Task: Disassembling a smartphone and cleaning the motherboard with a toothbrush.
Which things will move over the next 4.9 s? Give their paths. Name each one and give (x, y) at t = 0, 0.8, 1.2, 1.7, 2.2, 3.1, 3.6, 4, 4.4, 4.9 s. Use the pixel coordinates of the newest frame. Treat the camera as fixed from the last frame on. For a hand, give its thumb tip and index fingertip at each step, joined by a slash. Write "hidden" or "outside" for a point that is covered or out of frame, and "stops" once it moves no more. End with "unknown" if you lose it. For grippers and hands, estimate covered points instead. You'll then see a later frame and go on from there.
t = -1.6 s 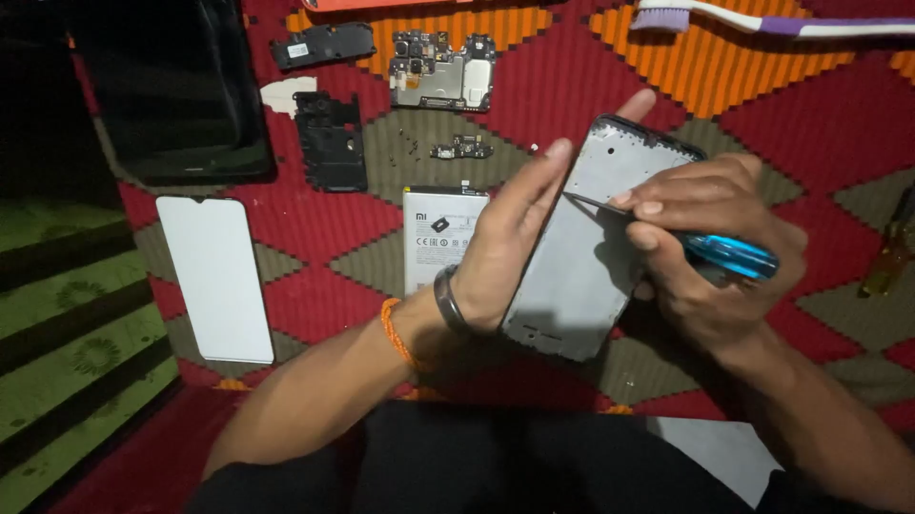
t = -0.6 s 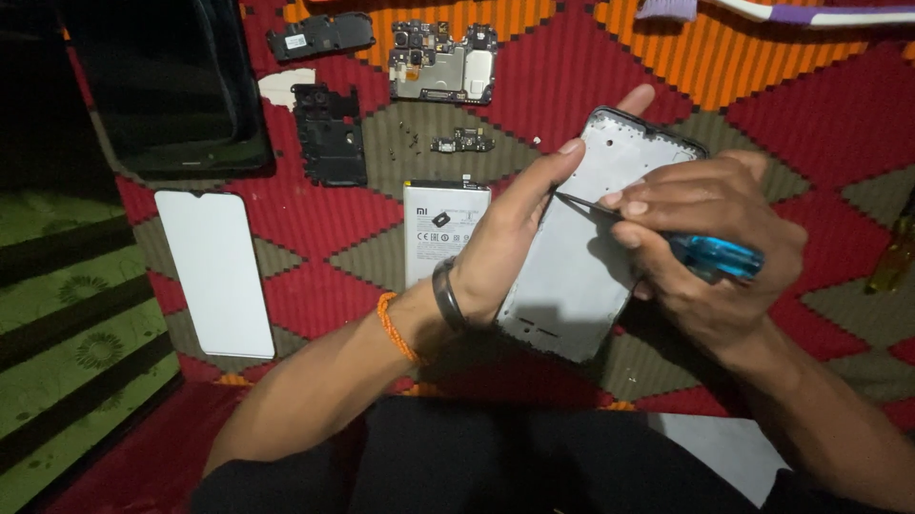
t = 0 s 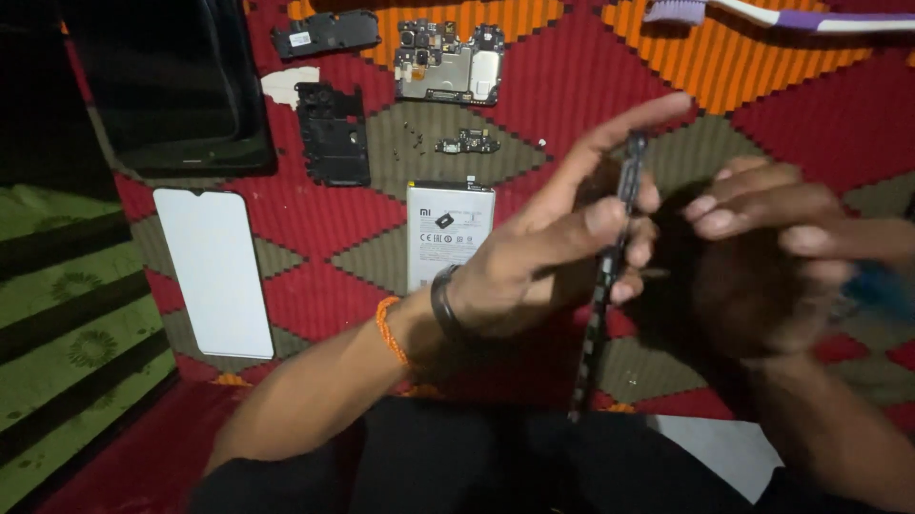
grey phone mid-frame: (609, 271) (605, 183) (617, 191) (627, 195) (748, 153) (740, 183) (739, 182) (741, 179) (720, 193) (719, 177)
blue-handled screwdriver: (858, 286) (767, 221) (757, 223) (755, 223) (876, 160) (831, 194) (822, 193) (823, 188) (788, 176) (795, 166)
left hand: (622, 222)/(659, 106) (637, 227)/(588, 116) (644, 224)/(604, 109) (652, 227)/(615, 103) (631, 231)/(643, 177) (660, 298)/(633, 249) (663, 286)/(641, 248) (655, 273)/(654, 236) (659, 290)/(680, 260) (649, 277)/(664, 217)
right hand: (831, 270)/(731, 242) (676, 249)/(733, 232) (675, 260)/(738, 234) (696, 249)/(728, 230) (791, 180)/(847, 160) (741, 216)/(813, 190) (744, 214)/(806, 191) (752, 210)/(808, 185) (734, 210)/(772, 183) (735, 183)/(777, 170)

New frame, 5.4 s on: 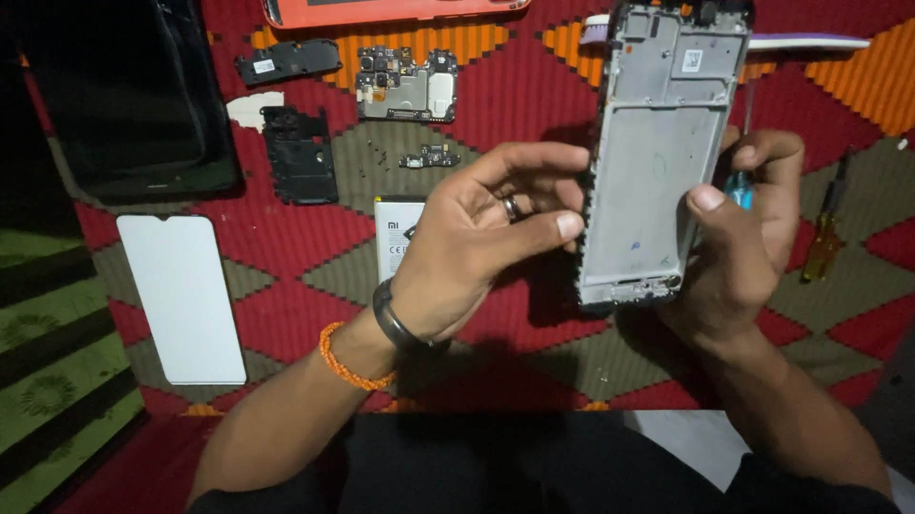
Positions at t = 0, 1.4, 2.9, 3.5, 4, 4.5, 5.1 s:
grey phone mid-frame: (661, 157) (653, 189) (639, 211) (637, 212) (641, 146) (652, 147) (568, 212)
blue-handled screwdriver: (742, 168) (684, 231) (818, 229) (810, 230) (724, 181) (674, 233) (672, 168)
left hand: (575, 226)/(580, 163) (628, 318)/(632, 160) (540, 208)/(610, 213) (533, 198)/(584, 233) (555, 217)/(580, 242) (548, 217)/(566, 149) (522, 208)/(505, 120)
right hand: (709, 201)/(740, 173) (668, 244)/(679, 226) (727, 260)/(735, 233) (739, 250)/(737, 240) (682, 178)/(737, 114) (682, 165)/(703, 158) (619, 179)/(633, 190)

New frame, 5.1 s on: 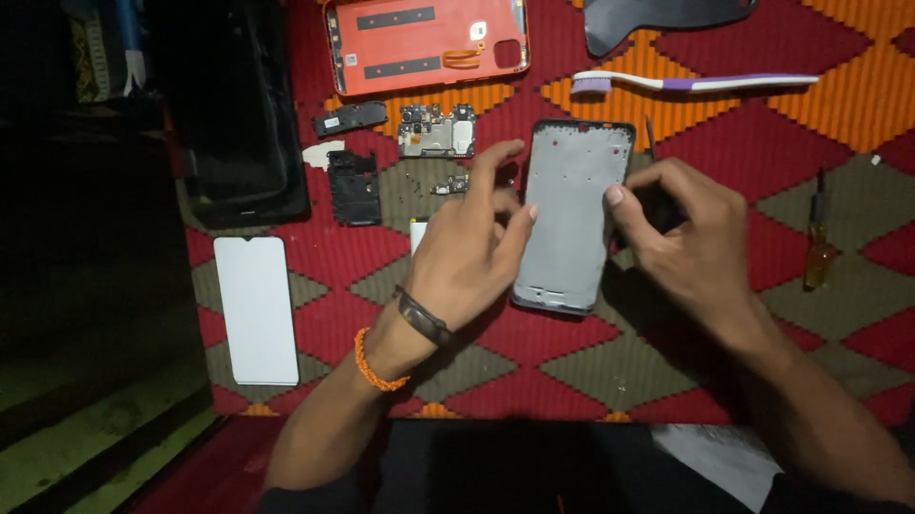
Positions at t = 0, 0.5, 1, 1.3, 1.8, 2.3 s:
blue-handled screwdriver: (655, 178) (697, 177) (679, 163) (659, 171) (679, 164) (801, 115)
left hand: (530, 212)/(514, 146) (538, 219)/(550, 252) (531, 220)/(535, 175) (522, 221)/(515, 146) (525, 211)/(514, 146) (536, 199)/(541, 161)
right hand: (611, 190)/(625, 199) (634, 186)/(652, 149) (614, 193)/(642, 127) (599, 207)/(618, 147) (667, 166)/(679, 130) (791, 121)/(807, 96)

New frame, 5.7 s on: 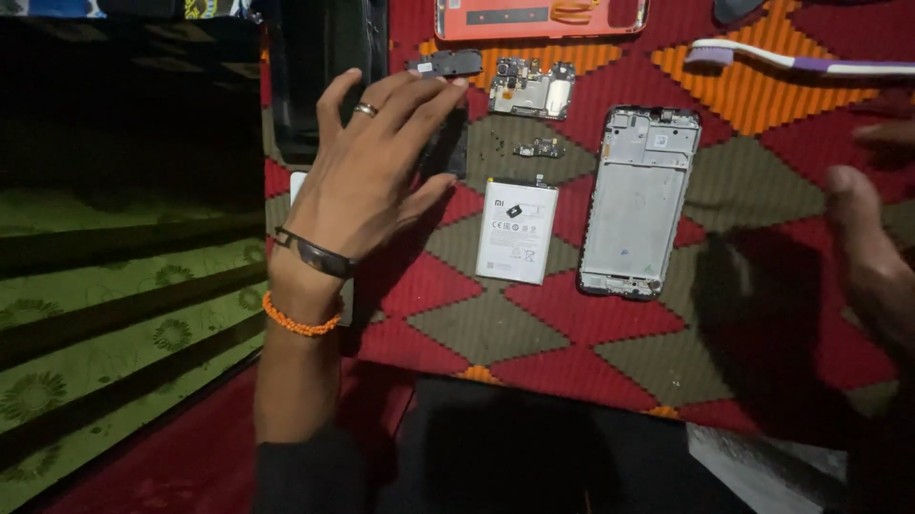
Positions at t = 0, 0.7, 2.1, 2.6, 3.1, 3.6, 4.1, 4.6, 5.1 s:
phone motherboard: (530, 89) (540, 92) (670, 235) (660, 228) (644, 191) (593, 151) (595, 151) (586, 148) (580, 144)
purple and white toothbrush: (822, 66) (822, 66) (822, 66) (822, 66) outside (751, 180) (705, 228) stops
left hand: (447, 178)/(463, 86) (531, 86)/(552, 30) (665, 268)/(714, 163) (656, 283)/(708, 141) (640, 251)/(689, 119) (590, 218)/(616, 54) (589, 222)/(608, 51) (583, 220)/(594, 46) (578, 217)/(591, 43)

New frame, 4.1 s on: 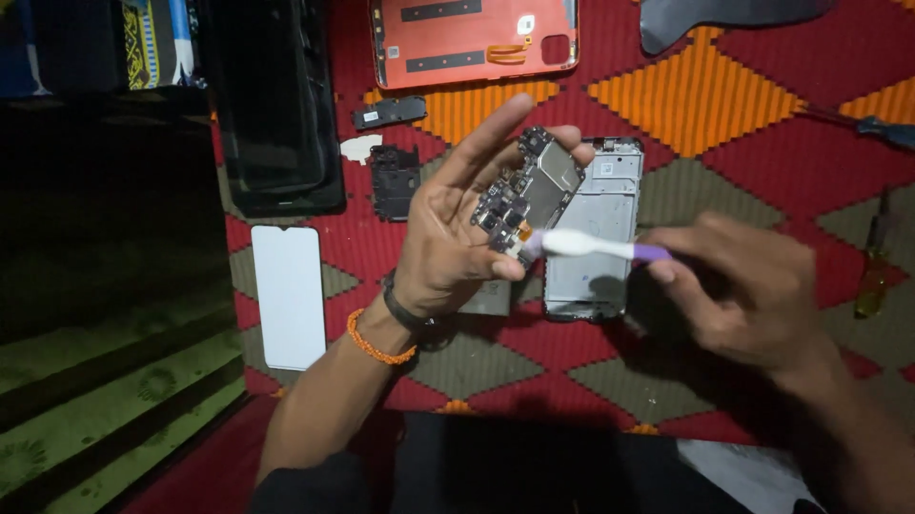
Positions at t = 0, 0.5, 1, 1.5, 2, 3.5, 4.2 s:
phone motherboard: (529, 193) (520, 191) (514, 187) (514, 184) (523, 193) (537, 205) (556, 218)
purple and white toothbrush: (650, 253) (647, 257) (647, 251) (646, 248) (645, 256) (640, 240) (684, 222)
left hand: (517, 273)/(522, 104) (510, 273)/(510, 99) (505, 269)/(506, 98) (505, 266)/(503, 92) (517, 274)/(512, 96) (538, 271)/(526, 103) (545, 287)/(559, 149)
right hand: (664, 259)/(654, 240) (668, 255)/(653, 243) (666, 251)/(656, 236) (663, 249)/(652, 236) (663, 262)/(650, 249) (655, 247)/(648, 226) (681, 239)/(677, 220)

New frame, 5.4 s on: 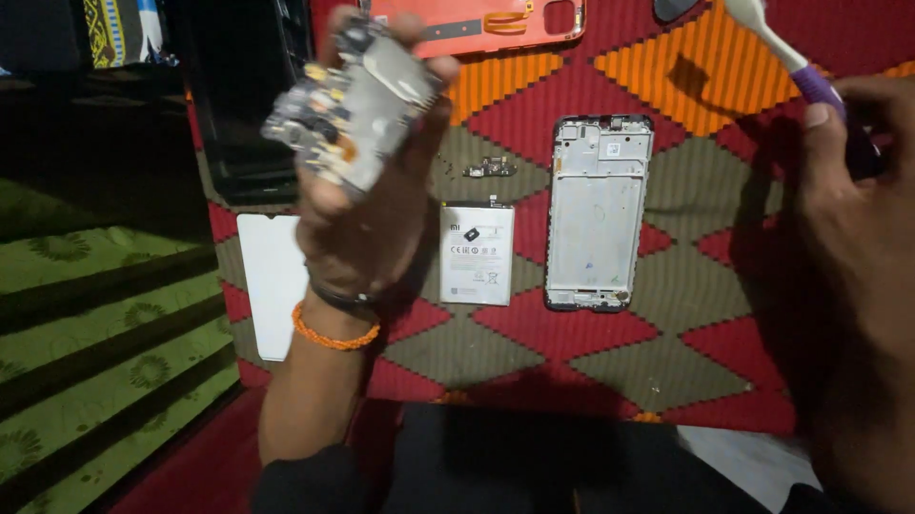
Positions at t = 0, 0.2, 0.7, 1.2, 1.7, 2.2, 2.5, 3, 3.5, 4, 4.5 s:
blue-handled screwdriver: (896, 100) (896, 100) (896, 100) (896, 100) (896, 100) (896, 100) (896, 100) (896, 100) (773, 198) (690, 220) (686, 219)
phone motherboard: (355, 107) (520, 175) (551, 190) (614, 264) (631, 294) (622, 286) (624, 278) (614, 230) (586, 207) (599, 220) (594, 216)
purple and white toothbrush: (815, 89) (793, 109) (770, 120) (786, 106) stops
left hand: (347, 201)/(355, 29) (500, 253)/(521, 103) (528, 265)/(566, 127) (569, 300)/(630, 160) (600, 330)/(648, 183) (597, 321)/(639, 177) (607, 306)/(638, 172) (584, 281)/(629, 173) (565, 280)/(596, 145) (583, 292)/(604, 155) (582, 292)/(598, 153)
right hand: (824, 107)/(828, 95) (797, 132)/(798, 114) (778, 143)/(798, 119) (692, 237)/(703, 200) (672, 283)/(666, 261) (654, 289)/(662, 251) (646, 273)/(666, 247) outside (809, 201)/(797, 163) (725, 220)/(707, 203) (713, 232)/(703, 207)

